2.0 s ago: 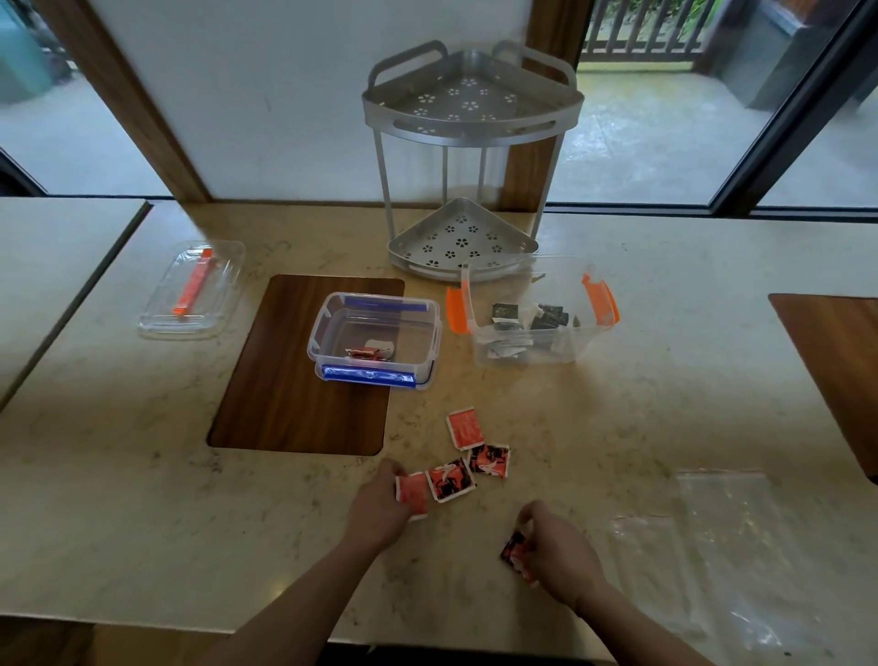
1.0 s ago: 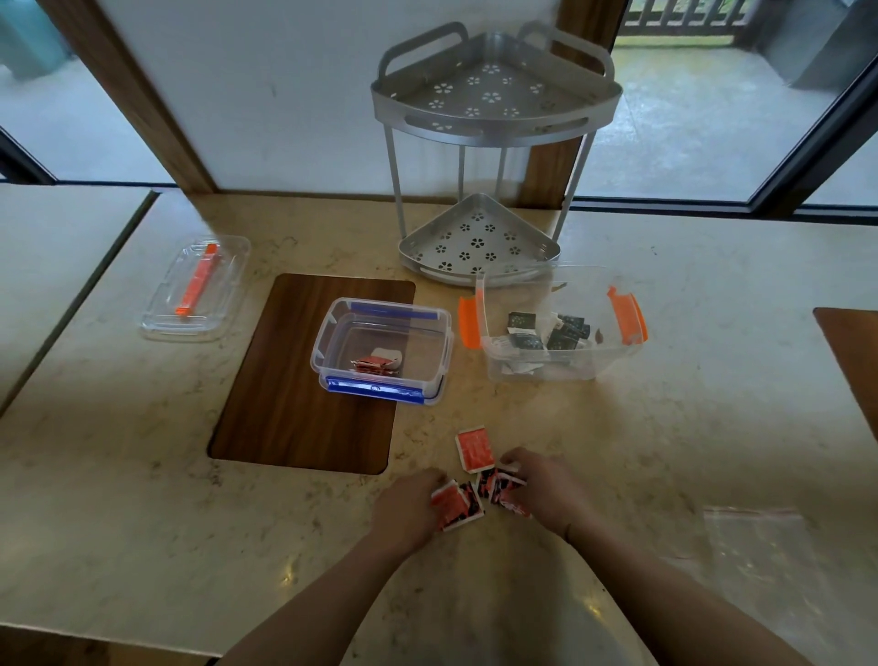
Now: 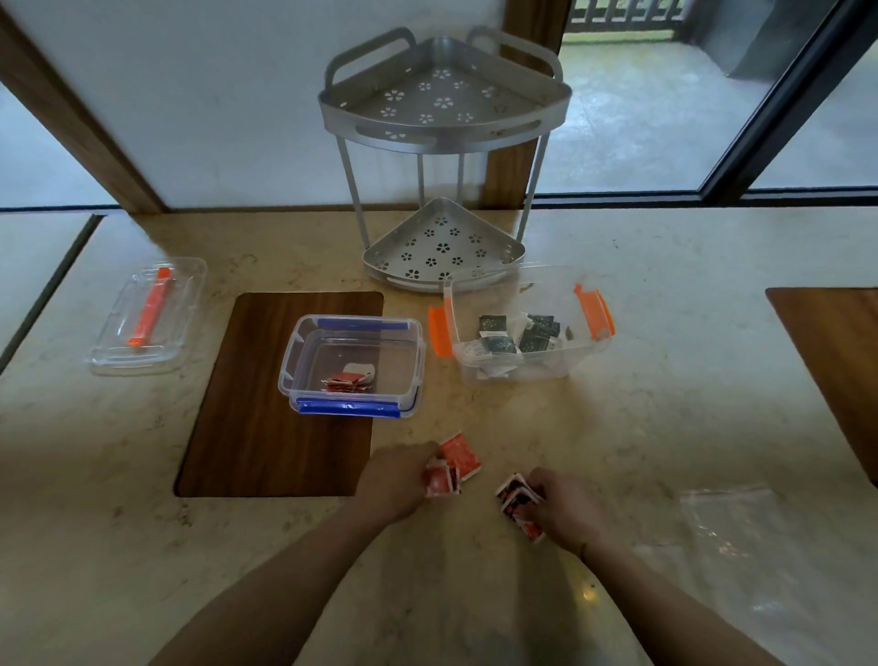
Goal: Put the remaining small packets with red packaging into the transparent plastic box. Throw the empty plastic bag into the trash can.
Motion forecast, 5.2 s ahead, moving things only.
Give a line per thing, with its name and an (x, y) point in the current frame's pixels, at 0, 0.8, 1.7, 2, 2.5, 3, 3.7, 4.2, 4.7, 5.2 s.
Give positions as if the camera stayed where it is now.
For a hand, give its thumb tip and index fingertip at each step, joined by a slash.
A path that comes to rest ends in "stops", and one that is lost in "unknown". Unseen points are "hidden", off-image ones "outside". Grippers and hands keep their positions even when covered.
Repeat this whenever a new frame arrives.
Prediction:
small red packet: (438, 479) (451, 470) (320, 416) (299, 369) (330, 349) (344, 343) (346, 346) (334, 352) stops
small red and black packet: (520, 505) (522, 550) (408, 415) (376, 378) (375, 357) (370, 348) (370, 353) (381, 363) stops
left hand: (437, 478)/(442, 450) (448, 461)/(449, 450) (324, 407)/(314, 406) (303, 368)/(295, 361) (326, 342)/(323, 339) (340, 342)/(332, 339) (338, 351)/(330, 343) (327, 337)/(318, 332) (298, 342)/(272, 269) (429, 400)/(408, 310)
right hand: (521, 507)/(526, 499) (523, 548)/(526, 546) (398, 404)/(405, 416) (369, 372)/(374, 376) (372, 349)/(376, 347) (374, 343)/(382, 341) (379, 351)/(387, 345) (359, 347)/(372, 331) (350, 345)/(381, 286) (501, 402)/(545, 330)

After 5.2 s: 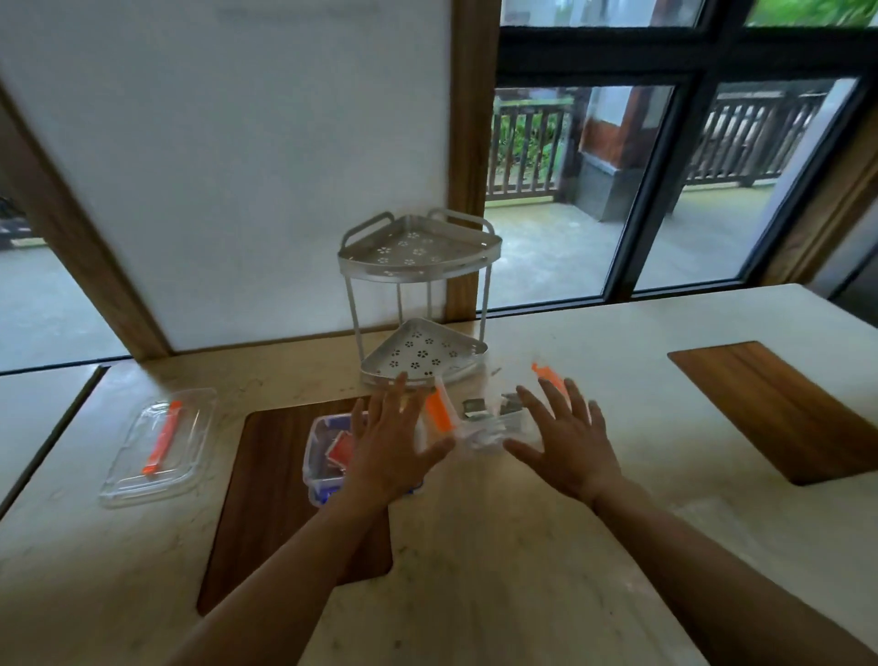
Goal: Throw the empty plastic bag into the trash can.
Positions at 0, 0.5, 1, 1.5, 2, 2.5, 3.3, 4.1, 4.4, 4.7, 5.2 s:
large clear plastic bag: (720, 536) (720, 536) (720, 536) (706, 586) (767, 622) outside outside outside outside outside outside
small clear plastic bag: hidden (686, 630) (686, 630) (680, 628) (706, 654) (794, 628) outside outside outside outside outside
left hand: (454, 438)/(425, 380) (662, 488)/(632, 431) (711, 578)/(693, 532) outside/(689, 625) outside (790, 647)/(800, 640) outside outside outside outside outside
right hand: (504, 436)/(522, 381) (757, 507)/(775, 453) (844, 601)/(840, 550) outside/(766, 626) outside outside outside outside outside outside outside

